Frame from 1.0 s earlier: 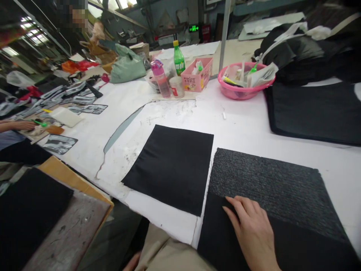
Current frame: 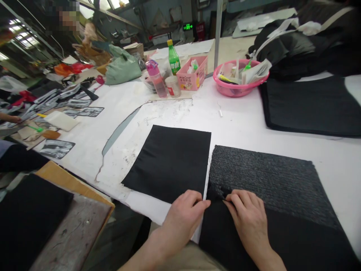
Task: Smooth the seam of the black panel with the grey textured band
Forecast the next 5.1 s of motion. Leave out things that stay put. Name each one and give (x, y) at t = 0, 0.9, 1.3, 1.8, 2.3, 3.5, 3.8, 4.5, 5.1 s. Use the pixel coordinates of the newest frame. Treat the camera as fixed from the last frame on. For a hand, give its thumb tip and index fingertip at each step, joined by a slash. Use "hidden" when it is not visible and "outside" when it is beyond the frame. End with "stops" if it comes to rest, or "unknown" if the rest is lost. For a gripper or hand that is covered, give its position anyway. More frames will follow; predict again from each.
left hand: (201, 210)/(211, 204) (219, 199)/(219, 196) (217, 199)/(211, 197) (217, 198)/(211, 196) (217, 199)/(211, 196) (216, 193)/(215, 193) (213, 192)/(213, 195) (215, 195)/(217, 195) (215, 195)/(217, 194)
right hand: (230, 199)/(228, 202) (231, 200)/(228, 201) (230, 199)/(227, 199) (290, 220)/(299, 222) (285, 214)/(282, 205) (237, 198)/(229, 197) (237, 199)/(227, 195) (237, 200)/(225, 194) (236, 200)/(224, 194)

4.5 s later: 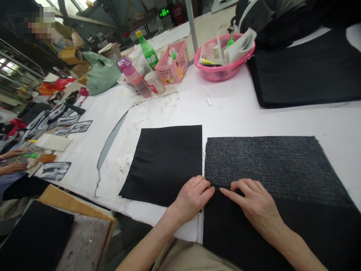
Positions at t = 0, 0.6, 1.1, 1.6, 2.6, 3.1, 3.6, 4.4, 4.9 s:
left hand: (212, 192)/(215, 191) (212, 192)/(215, 190) (206, 194)/(209, 189) (214, 200)/(219, 189) (219, 202)/(227, 192) (222, 202)/(231, 192) (229, 202)/(241, 192) (239, 202)/(254, 195) (248, 206)/(264, 198)
right hand: (235, 194)/(222, 189) (235, 194)/(222, 189) (234, 194)/(220, 188) (235, 195)/(221, 188) (250, 195)/(238, 192) (259, 198)/(243, 192) (270, 199)/(253, 195) (289, 203)/(270, 197) (294, 206)/(274, 197)

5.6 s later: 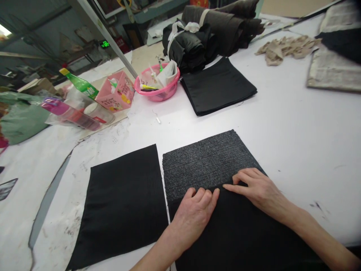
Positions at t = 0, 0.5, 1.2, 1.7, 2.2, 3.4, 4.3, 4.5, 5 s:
left hand: (208, 204)/(219, 191) (214, 202)/(224, 189) (218, 200)/(229, 186) (225, 197)/(236, 185) (230, 198)/(240, 184) (245, 192)/(245, 188) (248, 190)/(249, 185) (251, 191)/(249, 188) (257, 189)/(255, 188)
right hand: (238, 186)/(224, 186) (244, 184)/(231, 185) (249, 184)/(235, 184) (255, 181)/(241, 182) (257, 181)/(243, 181) (269, 181)/(253, 177) (274, 177)/(260, 176) stops

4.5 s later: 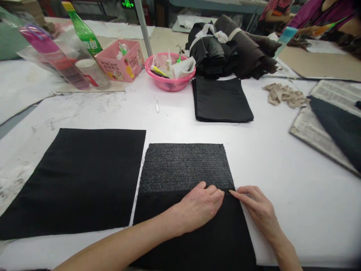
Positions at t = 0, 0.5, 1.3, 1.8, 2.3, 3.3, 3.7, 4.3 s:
left hand: (221, 202)/(220, 199) (226, 202)/(224, 201) (227, 203)/(225, 201) (230, 204)/(231, 199) (230, 204)/(231, 199) (229, 205)/(229, 199) (220, 204)/(220, 200) (215, 209)/(219, 201)
right hand: (243, 197)/(232, 192) (243, 197)/(232, 191) (244, 198)/(237, 194) (244, 197)/(237, 193) (245, 200)/(240, 193) (246, 208)/(238, 194) (251, 207)/(242, 193) (233, 196)/(233, 194)

